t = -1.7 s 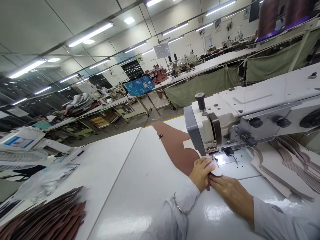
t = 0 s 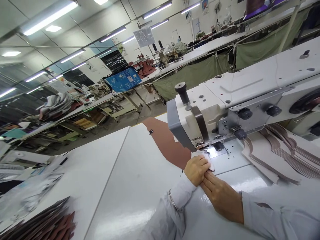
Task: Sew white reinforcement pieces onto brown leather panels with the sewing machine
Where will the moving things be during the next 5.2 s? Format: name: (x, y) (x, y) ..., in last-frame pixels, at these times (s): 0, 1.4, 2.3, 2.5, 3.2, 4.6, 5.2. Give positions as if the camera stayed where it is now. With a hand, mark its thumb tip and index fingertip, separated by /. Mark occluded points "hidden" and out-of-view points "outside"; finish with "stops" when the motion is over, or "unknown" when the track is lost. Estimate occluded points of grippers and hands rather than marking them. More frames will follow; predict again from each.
brown leather panel: (167, 143) (167, 141) (163, 136) (163, 136) (164, 137) hidden hidden
curved white reinforcement piece: (195, 153) (192, 151) (183, 132) (183, 132) (185, 131) hidden hidden
left hand: (209, 165)/(210, 169) (208, 167)/(210, 165) (197, 156)/(204, 153) (198, 156)/(204, 153) (191, 148)/(191, 141) unknown
right hand: (208, 191)/(198, 180) (219, 171)/(212, 171) (214, 160)/(208, 157) stops

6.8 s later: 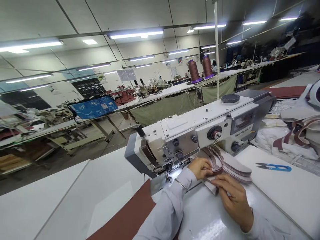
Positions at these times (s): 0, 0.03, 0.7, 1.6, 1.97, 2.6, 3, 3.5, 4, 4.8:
brown leather panel: (133, 217) (133, 217) (133, 217) (133, 217) outside (108, 219) (111, 220) (121, 198) (119, 196) (122, 189)
curved white reinforcement piece: (212, 167) (214, 168) (210, 163) (174, 214) (120, 232) (148, 203) (155, 191) (157, 187) (153, 185) (153, 185)
left hand: (213, 174)/(212, 175) (212, 173)/(211, 175) (205, 166)/(208, 169) (160, 238)/(180, 231) outside (144, 231)/(155, 218) (154, 221)/(161, 213) (159, 208)/(165, 201) (162, 208)/(165, 198) (161, 209)/(166, 202)
right hand: (221, 185)/(211, 183) (221, 185)/(211, 182) (217, 179)/(210, 174) (204, 180)/(202, 170) outside/(161, 224) (168, 223)/(164, 224) (168, 239)/outside (166, 225)/(159, 227) (165, 220)/(161, 225) (162, 227)/(157, 229)

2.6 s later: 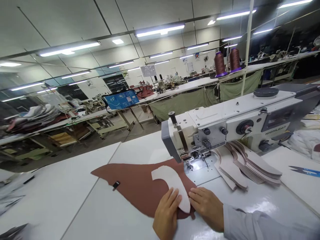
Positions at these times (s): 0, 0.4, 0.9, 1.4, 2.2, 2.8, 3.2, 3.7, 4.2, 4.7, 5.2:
brown leather panel: (142, 187) (145, 188) (151, 173) (149, 171) (151, 167) (153, 163) (157, 157) stops
curved white reinforcement piece: (174, 181) (180, 173) (181, 170) (177, 168) (177, 168) (176, 163) (178, 161) (178, 162) (178, 161) (180, 163) (181, 165)
left hand: (172, 202)/(180, 194) (180, 196)/(185, 192) (183, 187)/(188, 183) (185, 189)/(188, 180) (184, 189)/(188, 184) (188, 183)/(191, 179) (190, 179)/(192, 174) (189, 179)/(192, 174) (187, 175)/(191, 173) (188, 174)/(191, 173) (194, 177)/(194, 178)
right hand: (192, 201)/(188, 201) (193, 213)/(187, 213) (190, 202)/(184, 203) (189, 198)/(185, 201) (186, 203)/(181, 204) (188, 194)/(185, 198) (188, 187)/(186, 191) (187, 187)/(185, 190) (186, 186)/(185, 189) (187, 189)/(183, 188) (190, 204)/(182, 192)

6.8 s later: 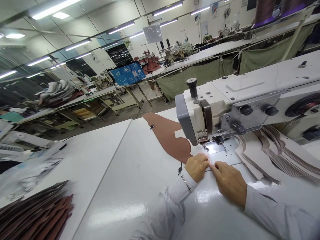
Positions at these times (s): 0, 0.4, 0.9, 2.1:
brown leather panel: (169, 137) (168, 138) (168, 135) (165, 131)
curved white reinforcement piece: (193, 146) (192, 145) (192, 144) (185, 131)
left hand: (209, 164)/(209, 166) (208, 164)/(210, 161) (207, 163)/(208, 159) (198, 155)/(203, 150)
right hand: (219, 171)/(211, 166) (217, 169)/(212, 166) (215, 165)/(210, 163) (213, 155)/(208, 154)

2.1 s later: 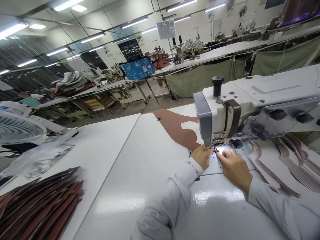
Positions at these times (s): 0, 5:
left hand: (207, 156)/(213, 152) (277, 176)/(280, 173)

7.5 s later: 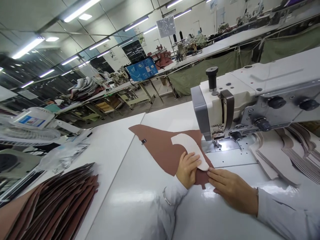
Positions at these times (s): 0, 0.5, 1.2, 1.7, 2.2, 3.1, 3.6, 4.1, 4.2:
brown leather panel: (165, 150) (164, 150) (164, 150) (164, 150) (171, 140) (178, 133) stops
curved white reinforcement piece: (191, 145) (193, 149) (193, 149) (193, 148) (201, 142) (203, 139) (204, 140) stops
left hand: (195, 166)/(202, 162) (204, 172)/(208, 166) (202, 171)/(208, 168) (202, 171)/(208, 168) (209, 165)/(216, 163) (212, 156)/(218, 156) (213, 156)/(218, 155) (216, 155)/(219, 154) (218, 156)/(220, 156)
right hand: (216, 185)/(208, 182) (216, 183)/(210, 186) (214, 182)/(209, 185) (214, 183)/(209, 186) (219, 177)/(216, 182) (220, 167)/(217, 170) (220, 167)/(217, 171) (218, 168)/(213, 166) (219, 173)/(211, 167)

